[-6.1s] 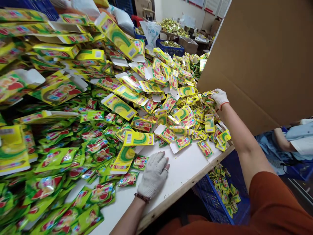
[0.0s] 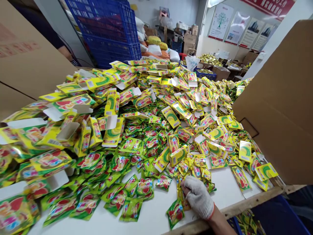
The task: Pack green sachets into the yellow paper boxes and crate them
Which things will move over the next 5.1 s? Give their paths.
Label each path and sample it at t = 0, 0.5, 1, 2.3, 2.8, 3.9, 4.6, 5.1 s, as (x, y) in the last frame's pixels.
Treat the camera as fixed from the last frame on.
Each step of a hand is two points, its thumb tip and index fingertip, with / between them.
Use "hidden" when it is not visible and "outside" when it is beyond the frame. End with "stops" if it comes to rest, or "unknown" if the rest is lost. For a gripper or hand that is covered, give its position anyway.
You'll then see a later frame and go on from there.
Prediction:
yellow paper box: (179, 155) (179, 155) (179, 155) (179, 155) (179, 155) (183, 156) (180, 188) (183, 196)
bunch of yellow-green sachets: hidden hidden hidden (188, 195) (189, 199) hidden (198, 189) (194, 193)
right hand: (184, 185)/(183, 193) (184, 187)/(181, 192) (191, 185)/(187, 189) (190, 186)/(190, 187) (191, 193)/(194, 191) unknown

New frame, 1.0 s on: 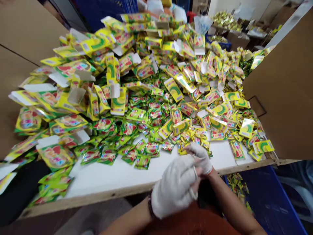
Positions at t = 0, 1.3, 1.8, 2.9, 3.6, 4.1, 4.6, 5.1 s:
yellow paper box: (181, 127) (181, 127) (181, 127) (184, 127) (180, 152) (182, 158) (183, 158) (185, 156)
bunch of yellow-green sachets: hidden (186, 158) (187, 160) hidden (195, 154) (192, 157) (194, 159) hidden
left hand: (193, 179)/(196, 176) (178, 161)/(171, 162) (175, 156)/(174, 154) (178, 130)/(179, 124) (179, 156)/(180, 144) (181, 160)/(182, 149) (182, 161)/(184, 151) (183, 159)/(184, 147)

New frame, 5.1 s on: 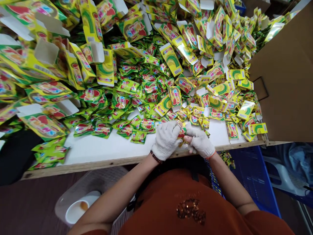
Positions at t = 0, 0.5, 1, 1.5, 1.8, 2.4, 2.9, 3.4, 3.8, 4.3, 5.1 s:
yellow paper box: (180, 133) (175, 142) (175, 142) (175, 143) (176, 143) (241, 169) hidden hidden hidden hidden hidden
bunch of yellow-green sachets: hidden hidden hidden hidden hidden (205, 134) (205, 135) (201, 145) (195, 137) (194, 143) (190, 133)
left hand: (179, 136)/(180, 124) (173, 137)/(170, 129) (173, 136)/(172, 130) (171, 137)/(173, 137) (173, 140)/(176, 139) (193, 135)/(194, 134) (201, 130)/(198, 126) (188, 132)/(186, 124) (194, 142)/(190, 147) (191, 148)/(187, 154) (188, 131)/(188, 128)
right hand: (184, 136)/(182, 134) (180, 135)/(180, 130) (177, 133)/(175, 132) (178, 135)/(176, 138) (178, 141)/(175, 139) (210, 124)/(210, 124) (205, 130)/(206, 128) (202, 146)/(204, 144) (194, 141)/(196, 137) (200, 143)/(198, 140) (193, 131)/(193, 131)

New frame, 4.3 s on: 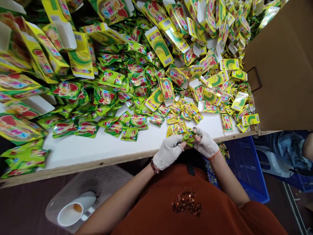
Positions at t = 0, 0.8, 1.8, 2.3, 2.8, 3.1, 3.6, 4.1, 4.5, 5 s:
yellow paper box: (155, 99) (155, 99) (155, 98) (162, 115) (167, 128) (168, 143) (171, 131) (175, 136) (173, 134) (177, 133)
bunch of yellow-green sachets: (189, 137) (184, 127) (186, 129) (191, 128) (185, 129) (184, 134) (185, 127) (184, 131) (183, 133) (186, 131)
left hand: (186, 142)/(182, 149) (182, 125)/(182, 122) (159, 104)/(155, 91) (167, 131)/(173, 118) (167, 134)/(167, 119) (173, 132)/(179, 137) (169, 138)/(169, 121) (172, 141)/(174, 129) (167, 138)/(173, 125) (171, 140)/(177, 126)
right hand: (194, 136)/(193, 133) (187, 125)/(187, 125) (187, 122)/(188, 125) (197, 120)/(197, 124) (190, 120)/(191, 124) (186, 126)/(186, 128) (189, 119)/(189, 124) (183, 127)/(184, 131) (186, 133)/(183, 127) (187, 130)/(186, 129)

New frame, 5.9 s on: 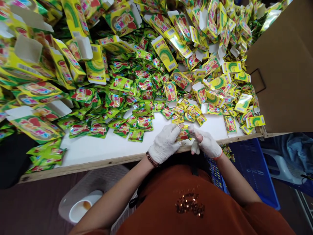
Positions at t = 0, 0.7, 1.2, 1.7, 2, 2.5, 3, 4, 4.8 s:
yellow paper box: (182, 134) (180, 136) (181, 137) (181, 137) (181, 137) (181, 137) (181, 137) (253, 169) hidden
left hand: (179, 140)/(183, 125) (182, 131)/(177, 124) (177, 133)/(179, 129) (178, 133)/(175, 129) (177, 133)/(176, 131) (178, 131)/(178, 129) (178, 131)/(177, 131) (169, 123)/(170, 121) (170, 122)/(171, 122)
right hand: (192, 134)/(184, 136) (184, 129)/(187, 123) (185, 129)/(185, 130) (184, 128)/(183, 123) (184, 128)/(183, 127) (183, 130)/(182, 129) (184, 130)/(182, 131) (211, 121)/(206, 126) (189, 127)/(187, 124)

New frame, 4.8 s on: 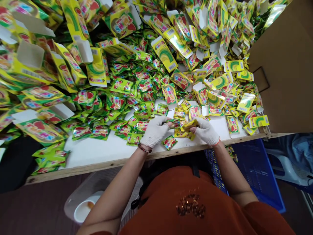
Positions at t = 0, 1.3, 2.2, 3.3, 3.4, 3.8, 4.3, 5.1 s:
yellow paper box: (170, 94) (172, 100) (179, 129) (182, 135) (181, 135) (183, 134) (184, 134) (184, 139)
bunch of yellow-green sachets: (186, 128) (183, 129) (195, 127) (194, 135) (194, 135) hidden hidden hidden
left hand: (171, 123)/(172, 123) (169, 101)/(174, 96) (179, 134)/(176, 124) (179, 140)/(180, 130) (179, 140)/(180, 130) (180, 139)/(179, 131) (182, 139)/(182, 128) (179, 137)/(180, 132)
right hand: (190, 128)/(188, 125) (187, 128)/(185, 125) (197, 123)/(197, 120) (193, 131)/(196, 134) (192, 130)/(196, 133) (194, 128)/(193, 128) (191, 133)/(188, 139) (189, 134)/(189, 130)

